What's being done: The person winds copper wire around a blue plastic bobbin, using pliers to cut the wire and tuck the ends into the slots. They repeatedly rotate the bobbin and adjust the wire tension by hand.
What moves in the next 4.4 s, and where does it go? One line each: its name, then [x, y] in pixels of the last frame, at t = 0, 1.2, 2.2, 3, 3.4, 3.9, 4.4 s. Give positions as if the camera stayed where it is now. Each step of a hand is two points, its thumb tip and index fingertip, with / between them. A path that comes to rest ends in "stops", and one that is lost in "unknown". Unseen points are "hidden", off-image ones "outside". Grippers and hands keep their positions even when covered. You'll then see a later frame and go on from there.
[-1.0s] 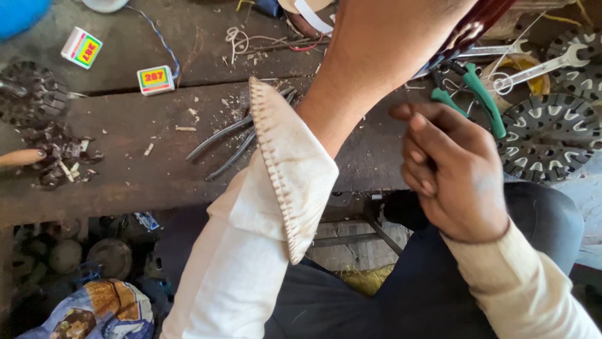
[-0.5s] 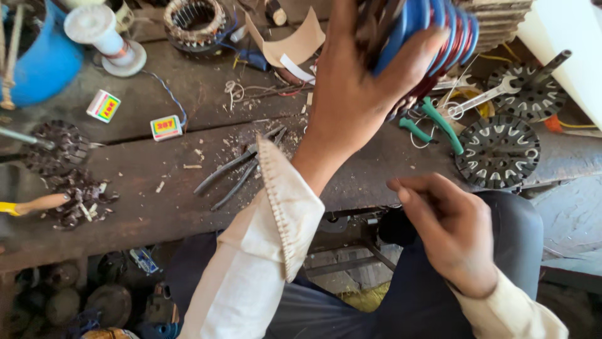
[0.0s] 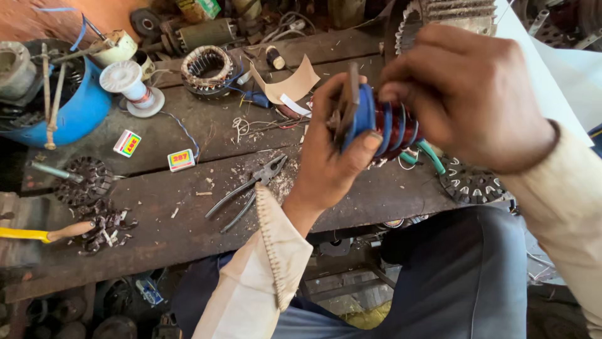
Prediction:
blue plastic bobbin wound with copper wire: [381, 122] [355, 105] [370, 102] [382, 107] [397, 111] [391, 106] [374, 96]
left hand: [376, 139]/[348, 83] [343, 114]/[318, 72] [359, 111]/[341, 70] [377, 123]/[349, 75] [390, 126]/[368, 80] [388, 113]/[367, 71] [358, 104]/[345, 64]
right hand: [401, 88]/[401, 81] [355, 213]/[356, 208] [362, 141]/[359, 141] [411, 148]/[416, 141] [386, 47]/[386, 40] [441, 69]/[403, 41] [358, 108]/[357, 101]

